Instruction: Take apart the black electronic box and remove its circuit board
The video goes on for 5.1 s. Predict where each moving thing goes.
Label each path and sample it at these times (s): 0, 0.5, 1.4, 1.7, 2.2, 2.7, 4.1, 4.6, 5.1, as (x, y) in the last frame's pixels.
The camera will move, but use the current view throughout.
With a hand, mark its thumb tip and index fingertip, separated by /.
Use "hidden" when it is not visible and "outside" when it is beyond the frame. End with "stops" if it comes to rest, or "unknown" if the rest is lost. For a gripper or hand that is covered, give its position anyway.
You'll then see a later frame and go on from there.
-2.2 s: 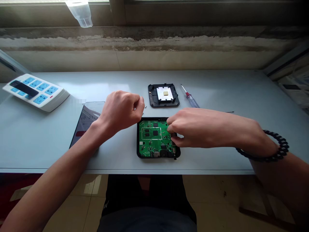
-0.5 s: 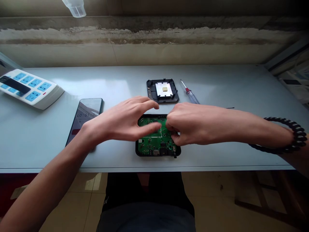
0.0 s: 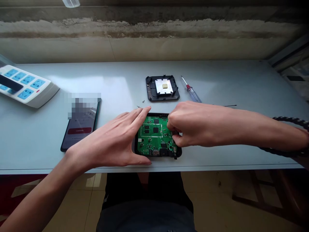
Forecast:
left hand: (146, 160)/(152, 106) (147, 156)/(146, 101) (148, 154)/(146, 103) (148, 153)/(148, 105) (149, 153)/(149, 107) stops
right hand: (184, 134)/(189, 129) (183, 134)/(194, 132) (184, 135)/(194, 128) (182, 134)/(194, 128) (182, 136)/(194, 132) (182, 137)/(196, 133) (171, 143)/(181, 151) (183, 139)/(190, 147) (184, 141)/(195, 147)

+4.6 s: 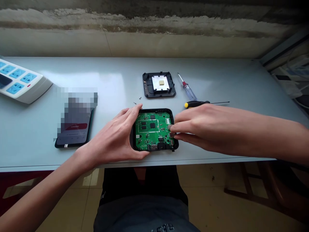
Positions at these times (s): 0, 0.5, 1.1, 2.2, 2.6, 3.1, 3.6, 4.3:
right hand: (178, 133)/(184, 141) (179, 136)/(189, 141) (182, 134)/(187, 135) (183, 134)/(189, 129) (182, 133)/(188, 128) (185, 133)/(190, 127) (184, 132)/(190, 127) (184, 126)/(199, 126)

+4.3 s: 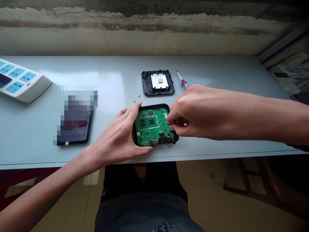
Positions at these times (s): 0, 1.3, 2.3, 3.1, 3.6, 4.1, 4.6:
green circuit board: (154, 126) (156, 127) (157, 126) (159, 121) (164, 116) (166, 112) (164, 112)
left hand: (149, 144)/(143, 103) (149, 146)/(142, 100) (148, 145)/(143, 104) (155, 157)/(142, 94) (148, 140)/(144, 93) (152, 136)/(153, 83) (153, 134)/(152, 86)
right hand: (183, 123)/(197, 123) (180, 124)/(180, 117) (181, 125)/(189, 121) (187, 123)/(201, 123) (194, 122)/(211, 120) (197, 117)/(222, 111) (193, 119)/(220, 113)

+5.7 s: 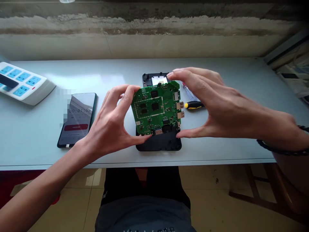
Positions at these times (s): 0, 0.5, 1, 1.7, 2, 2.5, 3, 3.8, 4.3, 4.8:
left hand: (149, 130)/(145, 90) (149, 130)/(146, 86) (147, 129)/(146, 87) (148, 132)/(150, 88) (149, 133)/(151, 86) (150, 133)/(150, 84) (149, 132)/(148, 84) (149, 132)/(144, 84) (148, 133)/(146, 85) (149, 133)/(148, 85)
right hand: (176, 139)/(165, 74) (171, 132)/(163, 73) (173, 135)/(165, 78) (175, 133)/(167, 83) (177, 134)/(168, 85) (178, 142)/(169, 81) (177, 139)/(170, 78) (177, 138)/(170, 82) stops

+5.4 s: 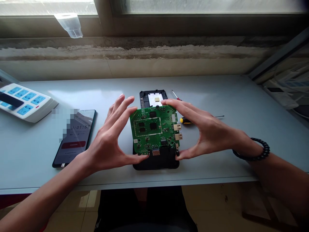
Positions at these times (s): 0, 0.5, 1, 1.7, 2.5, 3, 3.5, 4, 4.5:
green circuit board: (154, 131) (154, 131) (155, 132) (155, 134) (156, 136) (157, 131) (154, 125) (157, 131) (155, 128)
left hand: (146, 150)/(143, 106) (146, 151)/(143, 107) (147, 153)/(145, 109) (148, 157)/(145, 110) (147, 164)/(144, 110) (145, 162)/(146, 115) (130, 136)/(143, 118) (151, 161)/(143, 109) (151, 153)/(145, 110)
right hand: (175, 160)/(163, 101) (174, 151)/(165, 101) (175, 152)/(164, 103) (177, 156)/(166, 103) (180, 160)/(165, 104) (186, 156)/(160, 111) (180, 123)/(158, 122) (178, 126)/(161, 101) (176, 128)/(162, 99)

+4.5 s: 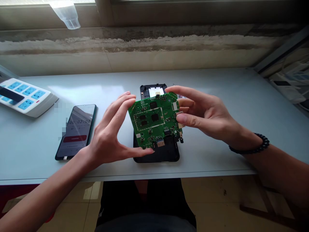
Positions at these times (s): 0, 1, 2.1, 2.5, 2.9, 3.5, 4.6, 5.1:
green circuit board: (155, 121) (153, 119) (153, 119) (152, 119) (153, 118) (152, 118) (149, 146) (140, 157)
left hand: (152, 147)/(145, 101) (152, 146)/(145, 100) (153, 146)/(142, 99) (155, 148)/(141, 100) (155, 148)/(140, 97) (150, 149)/(133, 95) (154, 148)/(155, 106) unknown
right hand: (177, 121)/(163, 91) (173, 119)/(161, 97) (174, 115)/(166, 98) (171, 117)/(164, 99) (174, 125)/(163, 95) (179, 147)/(162, 86) unknown

